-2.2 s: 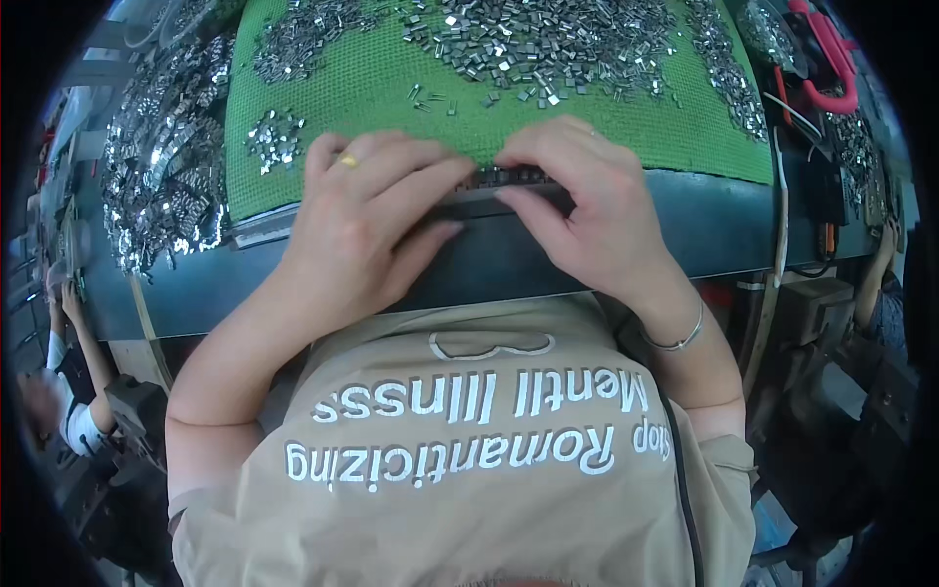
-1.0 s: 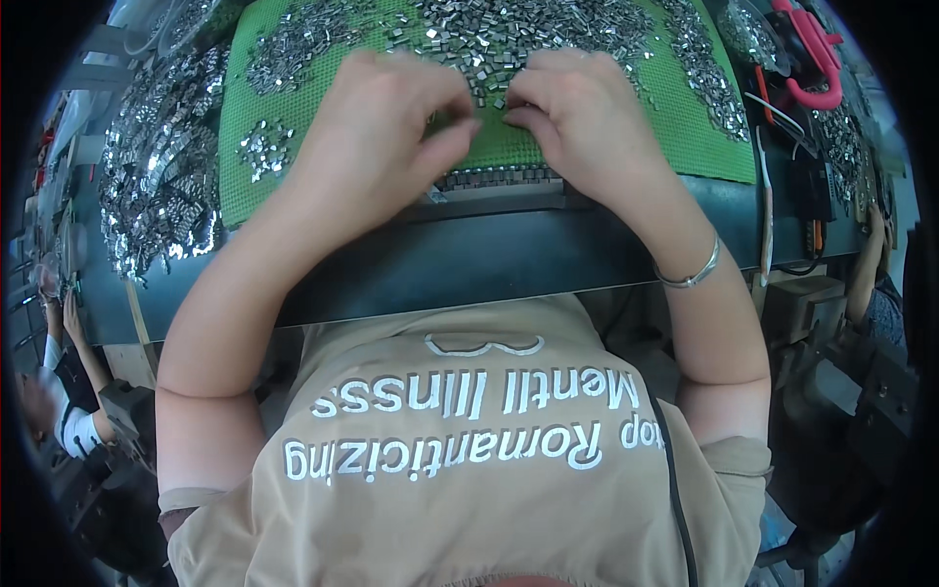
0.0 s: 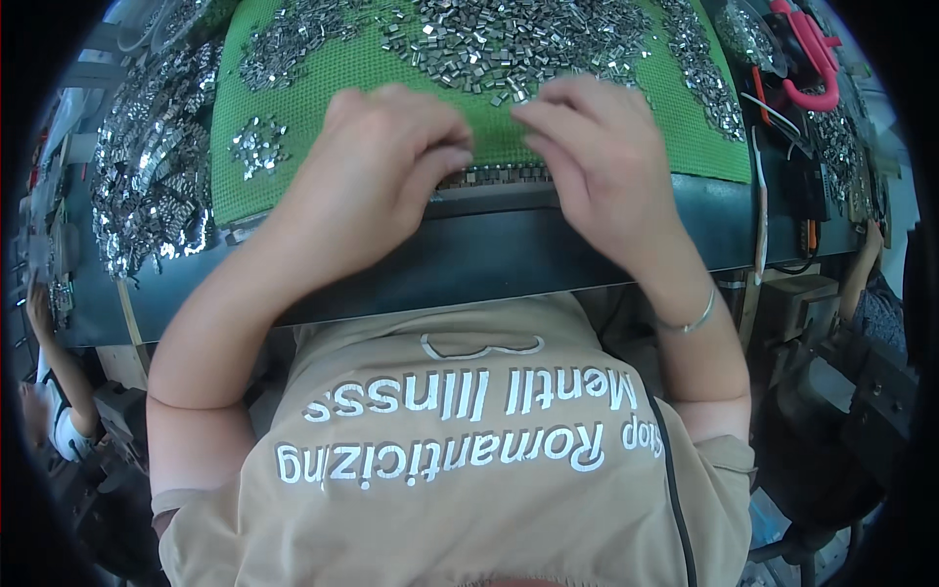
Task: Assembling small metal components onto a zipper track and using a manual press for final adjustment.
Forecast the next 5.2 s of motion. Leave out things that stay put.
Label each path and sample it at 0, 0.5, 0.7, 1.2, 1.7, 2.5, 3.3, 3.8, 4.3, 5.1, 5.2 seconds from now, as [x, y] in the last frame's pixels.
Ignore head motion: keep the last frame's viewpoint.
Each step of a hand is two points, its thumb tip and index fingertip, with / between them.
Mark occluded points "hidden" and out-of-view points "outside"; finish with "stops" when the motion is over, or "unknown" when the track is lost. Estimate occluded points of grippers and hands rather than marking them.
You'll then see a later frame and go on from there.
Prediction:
hinged metal track jig: [481, 189] [481, 189] [481, 189] [481, 189] [481, 189] [481, 189] [481, 189] [481, 189] [493, 190] [495, 191] [501, 190]
left hand: [448, 161]/[449, 151] [453, 132]/[451, 65] [506, 205]/[481, 94] [431, 127]/[432, 112] [437, 139]/[439, 119] [450, 142]/[458, 123] [477, 153]/[483, 128] [452, 157]/[446, 143] [420, 192]/[429, 178] [442, 187]/[436, 167] [444, 183]/[442, 164]
right hand: [532, 141]/[524, 113] [512, 102]/[515, 103] [558, 144]/[562, 142] [542, 175]/[540, 135] [538, 185]/[531, 140] [542, 111]/[540, 102] [543, 176]/[545, 161] [543, 101]/[540, 92] [557, 176]/[565, 168] [550, 196]/[552, 180] [549, 204]/[554, 182]

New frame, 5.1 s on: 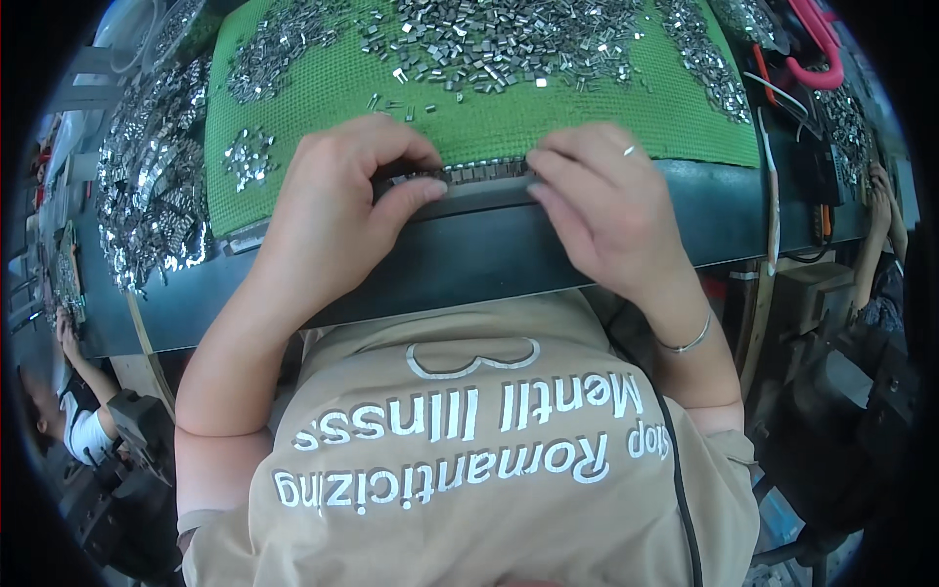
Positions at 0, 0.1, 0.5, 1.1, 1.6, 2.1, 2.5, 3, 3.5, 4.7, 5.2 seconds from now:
left hand: [427, 186]/[420, 166] [429, 181]/[426, 162] [388, 203]/[375, 155] [306, 335]/[252, 284] [471, 213]/[482, 165] [557, 112]/[582, 86] [604, 72]/[601, 60] [518, 178]/[514, 167] [514, 202]/[522, 184] [560, 97]/[560, 93] [553, 89]/[568, 82]
right hand: [541, 188]/[541, 171] [541, 196]/[543, 173] [521, 169]/[534, 149] [597, 177]/[599, 158] [609, 121]/[622, 113] [619, 97]/[628, 106] [648, 125]/[657, 132] [647, 122]/[652, 120] [616, 139]/[614, 137] [680, 40]/[670, 15] [658, 26]/[656, 24]

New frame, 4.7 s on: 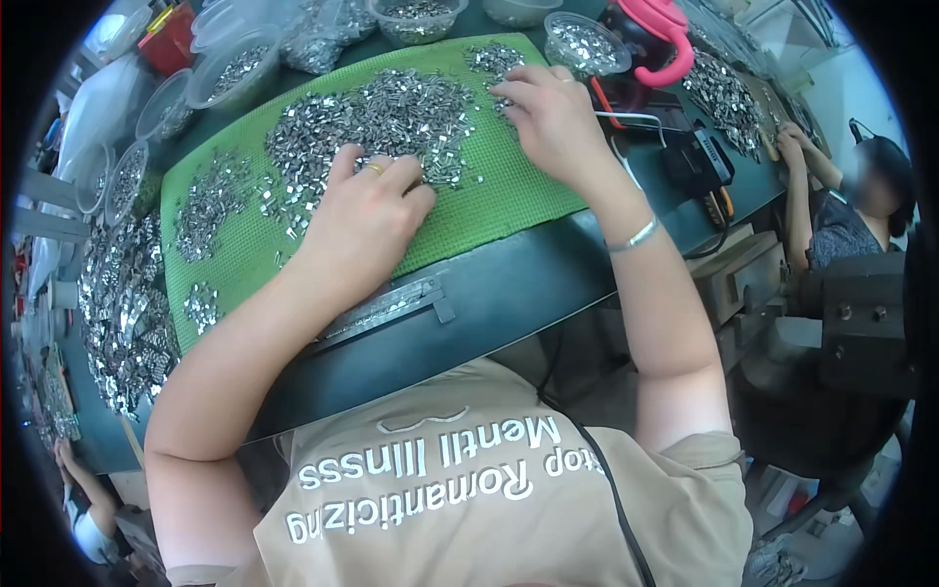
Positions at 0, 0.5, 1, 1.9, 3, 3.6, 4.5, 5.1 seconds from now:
hinged metal track jig: [381, 311] [381, 311] [381, 311] [381, 311] [394, 299] [341, 325] [337, 322] [328, 323]
left hand: [412, 211]/[413, 206] [408, 204]/[418, 194] [380, 243]/[382, 231] [354, 257]/[367, 244] [352, 323]/[356, 287] [291, 263]/[284, 263] [300, 339]/[300, 332] [275, 293]/[274, 275]
right hand: [512, 109]/[498, 90] [498, 101]/[496, 99] [437, 272]/[431, 268] [430, 291]/[425, 281] [454, 311]/[425, 286] [330, 272]/[333, 260] [351, 308]/[348, 309] [375, 338]/[357, 319]

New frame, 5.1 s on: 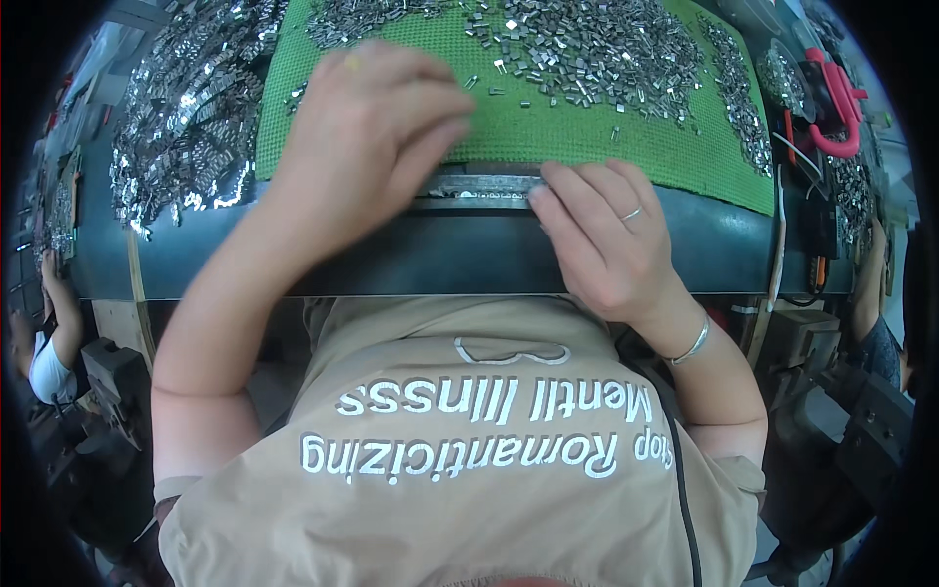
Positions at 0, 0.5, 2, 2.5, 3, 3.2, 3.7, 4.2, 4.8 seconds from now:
left hand: [445, 123]/[462, 101] [450, 108]/[450, 90] [488, 86]/[481, 73] [470, 195]/[477, 187] [389, 15]/outside [383, 4]/outside [472, 96]/[478, 84] [427, 65]/[430, 49] [421, 56]/[422, 43]
right hand: [550, 228]/[547, 197] [552, 193]/[539, 177] [580, 139]/[592, 138] [631, 145]/[637, 147] [624, 147]/[625, 145] [577, 172]/[577, 167] [530, 206]/[532, 198] [505, 122]/[505, 100] [528, 127]/[533, 125]

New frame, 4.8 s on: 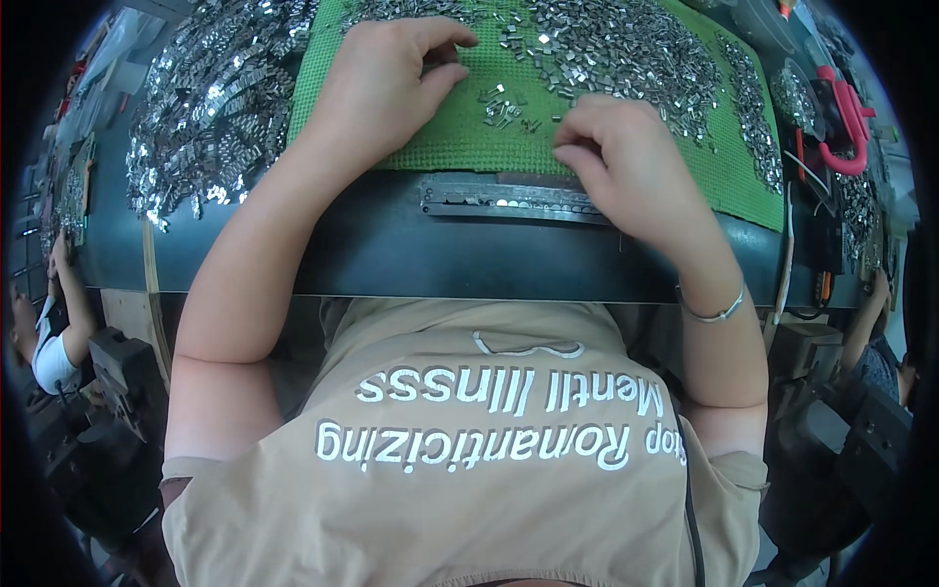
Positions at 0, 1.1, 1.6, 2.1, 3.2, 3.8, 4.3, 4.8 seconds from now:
hinged metal track jig: [521, 201] [521, 201] [532, 203] [555, 200] [545, 199] [550, 202] [515, 197] [751, 321]
left hand: [459, 64]/[460, 51] [475, 69]/[473, 56] [515, 178]/[520, 168] [517, 198]/[523, 193] [516, 194]/[514, 187] [513, 204]/[519, 196] [414, 225]/[415, 161] [740, 271]/[765, 247]
right hand: [560, 142]/[564, 139] [552, 205]/[554, 195] [557, 257]/[556, 193] [560, 249]/[579, 178] [566, 248]/[579, 182] [567, 250]/[582, 187] [613, 253]/[625, 182] [734, 404]/[772, 376]

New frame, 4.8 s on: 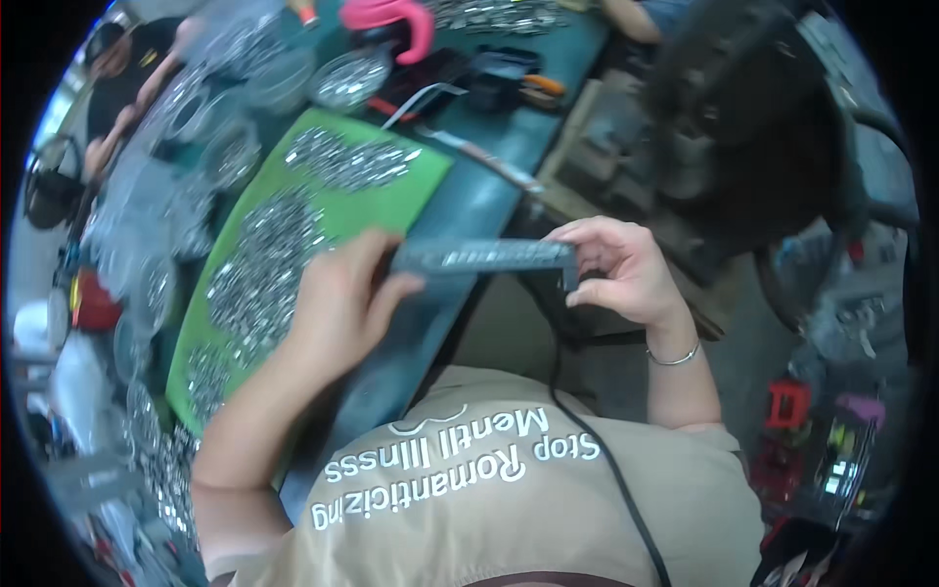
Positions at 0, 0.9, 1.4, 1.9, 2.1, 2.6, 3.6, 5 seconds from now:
hinged metal track jig: [484, 258] [622, 135] [630, 140] [606, 133] [619, 134] [633, 143] [568, 131] [323, 394]
manual press handwheel: [877, 235] [868, 218] [856, 229] [861, 212] [862, 208] [858, 218] [858, 224] hidden
left hand: [414, 280]/[402, 246] [625, 194]/[606, 117] [617, 178]/[618, 126] [612, 167]/[591, 110] [629, 169]/[597, 101] [633, 179]/[593, 107] [570, 162]/[557, 149] [304, 490]/[268, 489]
right hand: [566, 295]/[554, 244] [818, 328]/[848, 319] unknown

